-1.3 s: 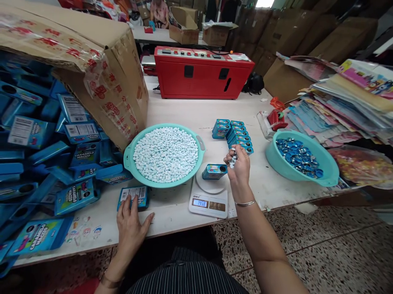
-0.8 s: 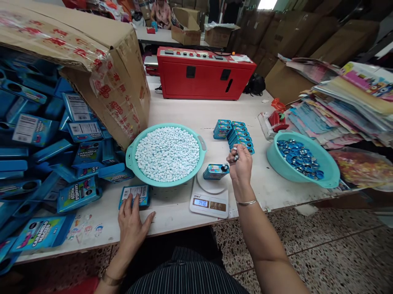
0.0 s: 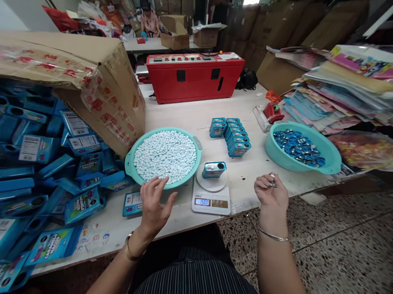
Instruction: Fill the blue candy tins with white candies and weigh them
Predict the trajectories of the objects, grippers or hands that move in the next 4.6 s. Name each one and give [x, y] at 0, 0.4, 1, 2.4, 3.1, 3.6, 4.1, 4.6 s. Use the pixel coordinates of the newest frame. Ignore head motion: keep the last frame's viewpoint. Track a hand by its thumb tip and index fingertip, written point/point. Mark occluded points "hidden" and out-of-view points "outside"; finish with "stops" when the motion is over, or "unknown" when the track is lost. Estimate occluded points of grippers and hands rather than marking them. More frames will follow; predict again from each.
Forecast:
blue candy tin: [214, 169] [214, 169] [216, 169] [217, 169] [217, 169] [217, 169] [217, 169] [219, 158]
handful of white candies: [272, 180] [260, 173] [232, 154] [262, 168] [239, 163] [233, 157] [246, 159] [265, 171]
left hand: [172, 191]/[170, 178] [208, 170]/[209, 167] [214, 164]/[213, 167] [215, 159]/[215, 155] [216, 176]/[218, 154] [215, 174]/[217, 154] [216, 175]/[217, 157] [218, 161]/[215, 157]
right hand: [272, 171]/[274, 177] [262, 162]/[261, 169] [238, 140]/[234, 147] [269, 160]/[271, 162] [245, 148]/[244, 154] [238, 143]/[236, 148] [249, 146]/[247, 152] [266, 162]/[267, 166]

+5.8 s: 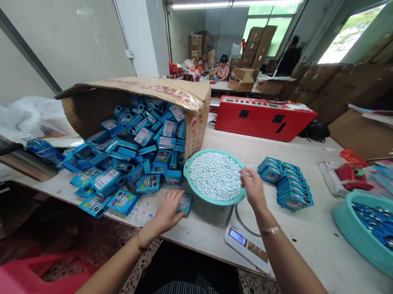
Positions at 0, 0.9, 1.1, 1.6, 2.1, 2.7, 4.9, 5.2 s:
blue candy tin: [183, 203] [170, 205] [176, 204] [167, 207] [174, 217] [175, 199] stops
blue candy tin: [148, 183] [148, 183] [148, 183] [148, 183] [148, 183] [148, 183] [182, 217] [181, 214]
left hand: [184, 209]/[185, 191] [176, 207]/[160, 195] [185, 210]/[171, 192] [172, 210]/[168, 201] [175, 205]/[184, 213] [158, 201]/[179, 211] [179, 233]/[166, 214] unknown
right hand: [241, 173]/[240, 174] [210, 176]/[213, 173] [210, 176]/[213, 173] [210, 176]/[213, 173] [210, 176]/[213, 173] [210, 175]/[213, 174] [187, 219]/[183, 211] [190, 194]/[187, 182]

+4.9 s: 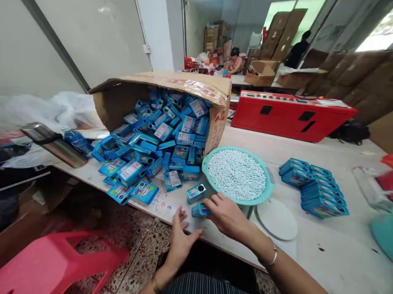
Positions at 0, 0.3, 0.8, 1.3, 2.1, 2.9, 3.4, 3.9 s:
blue candy tin: [196, 194] [196, 192] [196, 190] [239, 165] [238, 161] [228, 160] [230, 159] [238, 161]
blue candy tin: [201, 211] [200, 208] [198, 203] [232, 172] [230, 167] [222, 170] [227, 168] [234, 168]
right hand: [209, 214]/[204, 206] [211, 190]/[208, 178] [224, 172]/[227, 169] unknown

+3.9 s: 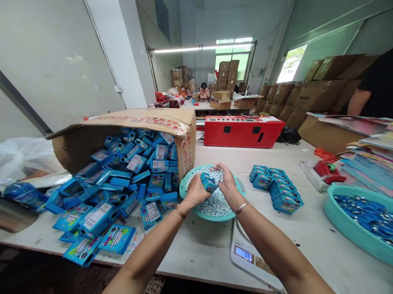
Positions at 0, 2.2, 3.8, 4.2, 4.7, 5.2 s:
blue candy tin: [208, 180] [209, 181] [202, 184] [216, 200] [260, 220] [259, 219]
blue candy tin: [209, 186] [209, 187] [200, 189] [210, 208] [263, 232] [258, 229]
left hand: [209, 194]/[203, 176] [209, 194]/[205, 176] [206, 196]/[199, 178] [215, 226]/[208, 193] [270, 246]/[260, 221] [259, 241]/[260, 221]

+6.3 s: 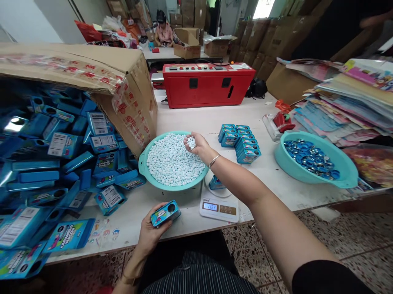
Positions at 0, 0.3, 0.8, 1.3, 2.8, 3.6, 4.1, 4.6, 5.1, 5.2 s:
blue candy tin: [165, 214] [171, 206] [173, 204] stops
handful of white candies: [191, 143] [195, 142] [244, 158] [242, 168] [278, 196] [227, 115] [223, 123] [228, 126] [240, 126] [242, 128]
left hand: [172, 218]/[167, 205] [177, 208]/[172, 199] [179, 207]/[173, 199] [178, 207]/[173, 199] [217, 163]/[217, 166] [202, 158]/[202, 161] [217, 176]/[217, 179] [216, 174]/[218, 177] [196, 163]/[196, 163] [184, 162]/[184, 158]
right hand: [191, 133]/[189, 135] [195, 131]/[193, 134] [242, 144]/[241, 150] [249, 149]/[245, 158] [276, 185]/[278, 190] [219, 104]/[223, 110] [216, 110]/[219, 116] [224, 115]/[226, 118] [234, 116]/[238, 120] [236, 117]/[240, 121]

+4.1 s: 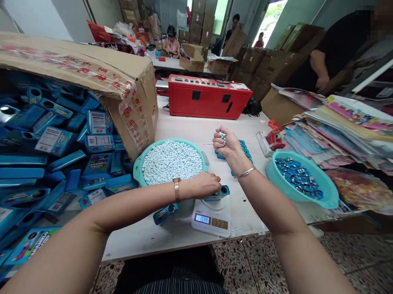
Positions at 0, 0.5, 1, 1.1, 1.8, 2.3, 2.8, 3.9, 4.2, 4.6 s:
blue candy tin: [219, 193] [219, 193] [219, 193] [219, 193] [219, 193] [223, 190] [228, 151] [229, 155] stops
blue candy tin: [165, 213] [165, 213] [165, 213] [165, 213] [165, 213] [165, 213] [165, 213] [216, 193] [223, 187] [223, 187]
handful of white candies: [222, 137] [227, 140] [238, 142] [239, 144] [255, 163] [273, 176] [293, 206] [268, 191] [282, 197] [275, 201]
left hand: [213, 187]/[213, 191] [212, 185]/[213, 189] [193, 173]/[193, 173] [182, 171]/[181, 167] [205, 186]/[206, 175] [222, 192]/[222, 185] [230, 155]/[235, 149] [209, 200]/[212, 190] [217, 190]/[216, 163] [188, 184]/[186, 160]
right hand: [217, 125]/[220, 130] [224, 130]/[226, 133] [233, 131]/[236, 136] [235, 132]/[238, 137] [251, 153]/[254, 157] [268, 164]/[273, 168] [290, 193]/[294, 199] [265, 180]/[269, 184] [279, 187]/[283, 190] [274, 190]/[278, 194]

